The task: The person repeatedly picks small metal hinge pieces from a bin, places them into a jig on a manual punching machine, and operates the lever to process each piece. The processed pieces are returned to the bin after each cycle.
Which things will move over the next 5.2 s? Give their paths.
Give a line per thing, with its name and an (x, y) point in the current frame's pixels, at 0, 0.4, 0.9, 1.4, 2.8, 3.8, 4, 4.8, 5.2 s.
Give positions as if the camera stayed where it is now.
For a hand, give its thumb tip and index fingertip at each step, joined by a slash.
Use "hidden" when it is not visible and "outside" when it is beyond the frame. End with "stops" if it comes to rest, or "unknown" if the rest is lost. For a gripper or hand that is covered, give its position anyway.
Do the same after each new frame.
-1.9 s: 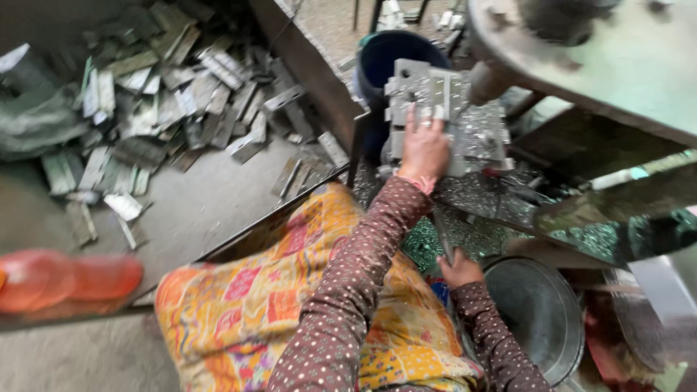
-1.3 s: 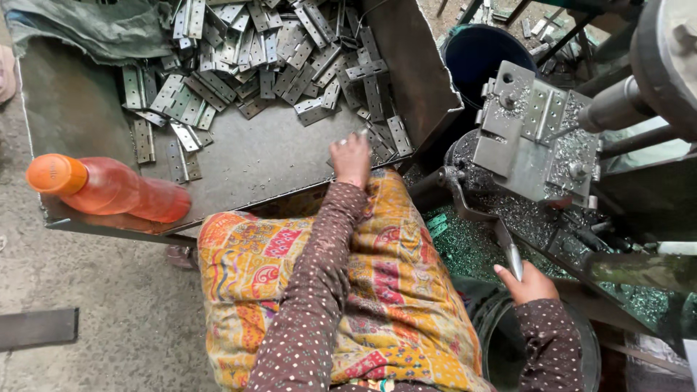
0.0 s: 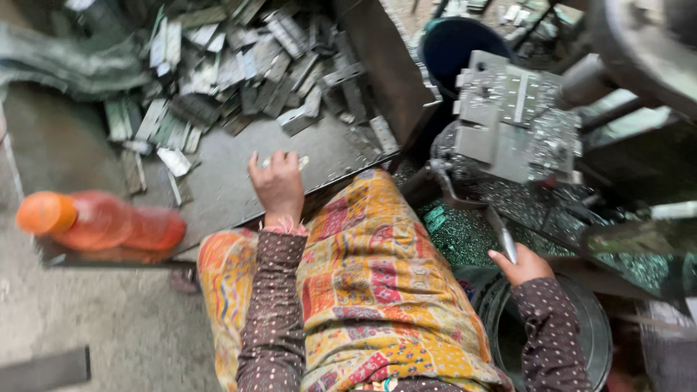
metal machine lever: (495, 223) (491, 229) (490, 230) (495, 232) (472, 237) (495, 232) (500, 235) (493, 231) (477, 238)
steel hinge: hidden (348, 161) (519, 158) (515, 144) (515, 116) (510, 161) (520, 187) (489, 143) (510, 138)
left hand: (289, 163)/(292, 163) (324, 159)/(318, 159) (504, 191)/(495, 166) (509, 174)/(508, 155) (503, 154)/(498, 147) (503, 200)/(499, 185) (513, 215)/(519, 200) (499, 185)/(490, 156) (503, 172)/(502, 153)
right hand: (491, 252)/(507, 257) (486, 257)/(504, 262) (482, 257)/(503, 261) (487, 257)/(510, 261) (468, 262)/(483, 264) (490, 252)/(509, 256) (490, 252)/(509, 256) (487, 255)/(507, 259) (473, 262)/(487, 268)

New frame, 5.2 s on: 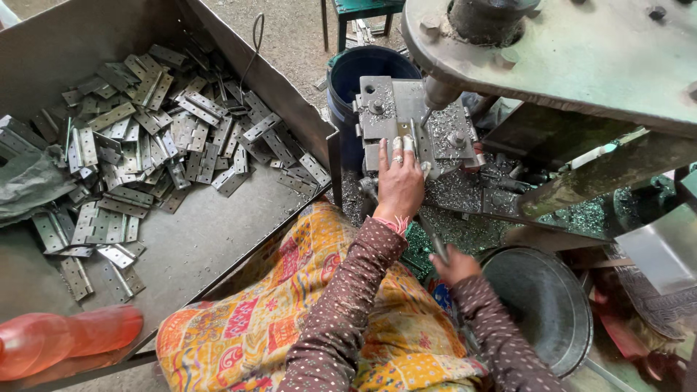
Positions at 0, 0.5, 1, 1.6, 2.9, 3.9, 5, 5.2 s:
metal machine lever: (429, 231) (433, 222) (435, 218) (434, 221) (438, 209) (430, 219) (426, 232) (428, 231)
steel hinge: (412, 136) (412, 120) (410, 117) (408, 106) (406, 106) (406, 106) (404, 98) (405, 98)
steel hinge: hidden hidden hidden hidden (244, 212) (317, 189) (411, 139) (412, 140)
left hand: (414, 167)/(408, 151) (416, 152)/(412, 141) (416, 152)/(408, 153) (412, 147)/(405, 145) (251, 226)/(252, 218) (316, 196)/(317, 188) (411, 165)/(406, 143) (410, 166)/(405, 150)
right hand: (432, 255)/(448, 256) (438, 249)/(455, 245) (440, 248)/(459, 247) (438, 248)/(458, 246) (448, 242)/(466, 243) (435, 246)/(454, 246) (429, 259)/(443, 260) (431, 257)/(445, 255)

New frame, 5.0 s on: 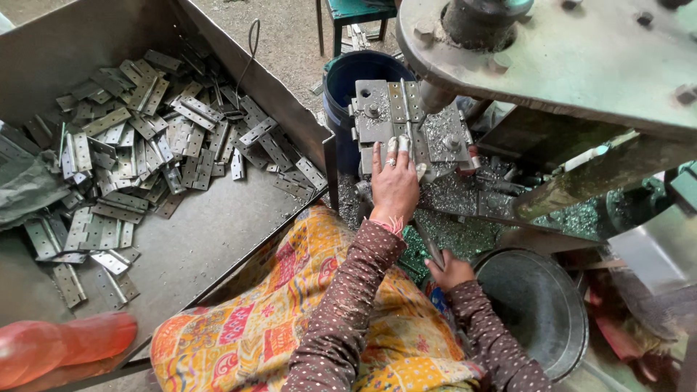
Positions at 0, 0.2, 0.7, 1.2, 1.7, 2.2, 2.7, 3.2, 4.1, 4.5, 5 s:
metal machine lever: (425, 234) (427, 232) (425, 233) (426, 238) (425, 237) (436, 226) (434, 223) (434, 225) (431, 223) (427, 230) (429, 228)
steel hinge: (404, 101) (406, 102) (402, 87) hidden hidden hidden hidden hidden hidden hidden hidden
steel hinge: (411, 142) (412, 142) (410, 126) (408, 119) (408, 108) (422, 172) (395, 143) (393, 157) (410, 131) (410, 132) (408, 114)
left hand: (411, 167)/(406, 146) (410, 168)/(405, 152) (408, 163)/(404, 154) (410, 154)/(402, 150) (410, 140)/(405, 143) (421, 202)/(418, 184) (426, 167)/(425, 156) (428, 192)/(404, 166) (414, 159)/(407, 143) (410, 162)/(406, 157) (413, 156)/(406, 156)
right hand: (428, 260)/(442, 262) (430, 258)/(444, 257) (425, 261)/(440, 260) (424, 263)/(440, 262) (427, 260)/(442, 259) (435, 244)/(455, 243) (435, 247)/(454, 246) (433, 251)/(455, 249) (436, 255)/(453, 253) (430, 258)/(447, 256) (430, 258)/(445, 253)

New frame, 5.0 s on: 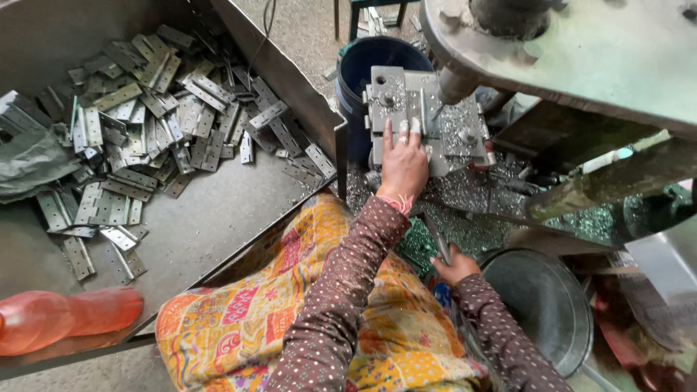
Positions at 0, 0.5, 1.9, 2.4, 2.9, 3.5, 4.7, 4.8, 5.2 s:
metal machine lever: (433, 229) (436, 230) (454, 215) (454, 215) hidden hidden hidden hidden hidden
steel hinge: (421, 111) (431, 98) hidden (444, 106) stops
bent wire hook: (266, 35) (266, 35) (225, 38) (207, 201) (210, 204) (228, 140) (222, 138) (234, 102) (251, 123)
left hand: (425, 154)/(417, 154) (431, 147)/(419, 150) (293, 236)/(283, 224) (241, 230)/(255, 208) (250, 228)/(240, 214) (260, 194)/(253, 176) (229, 199)/(229, 178) (241, 159)/(240, 137) (251, 161)/(253, 152)
right hand: (432, 258)/(448, 255) (434, 259)/(449, 259) (278, 18)/(302, 14) (283, 220)/(290, 225) (292, 149)/(297, 135) (326, 89)/(343, 79) (326, 93)/(341, 85) stops

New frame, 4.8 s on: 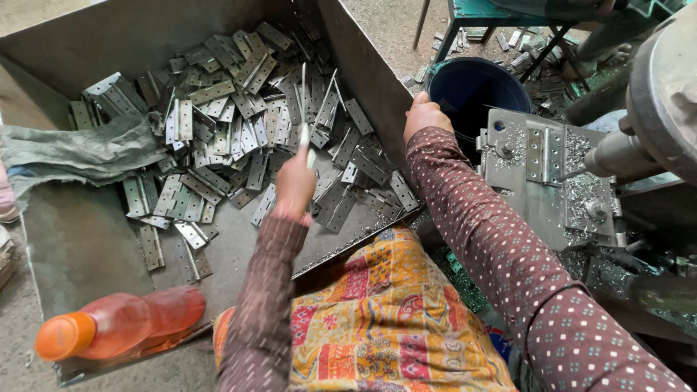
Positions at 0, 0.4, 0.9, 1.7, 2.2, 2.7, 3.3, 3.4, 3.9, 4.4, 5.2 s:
bent wire hook: (310, 112) (320, 132) (268, 219) (314, 203) (250, 259) (174, 219) (189, 240) (174, 216) (259, 252) (211, 207) (278, 182)
left hand: (303, 169)/(305, 145) (310, 168)/(312, 158) (255, 273)/(261, 247) (300, 249)/(307, 231) (245, 325)/(243, 296) (208, 250)/(189, 234) (226, 297)/(209, 278) (211, 261)/(195, 247) (280, 308)/(269, 286) (245, 238)/(233, 228) (299, 223)/(290, 209)

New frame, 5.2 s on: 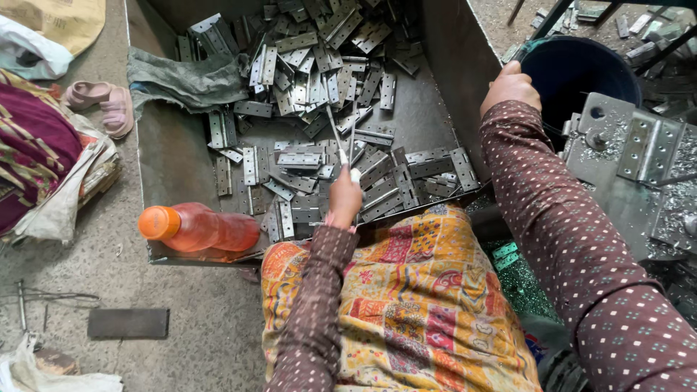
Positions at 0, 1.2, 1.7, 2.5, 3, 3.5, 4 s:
bent wire hook: (343, 139) (454, 73) (447, 88) stops
left hand: (355, 177)/(350, 163) (476, 89)/(478, 85) (351, 131)/(334, 108) (352, 181)/(350, 162) (361, 180)/(356, 168) (358, 176)/(355, 166) (356, 171)/(351, 164)

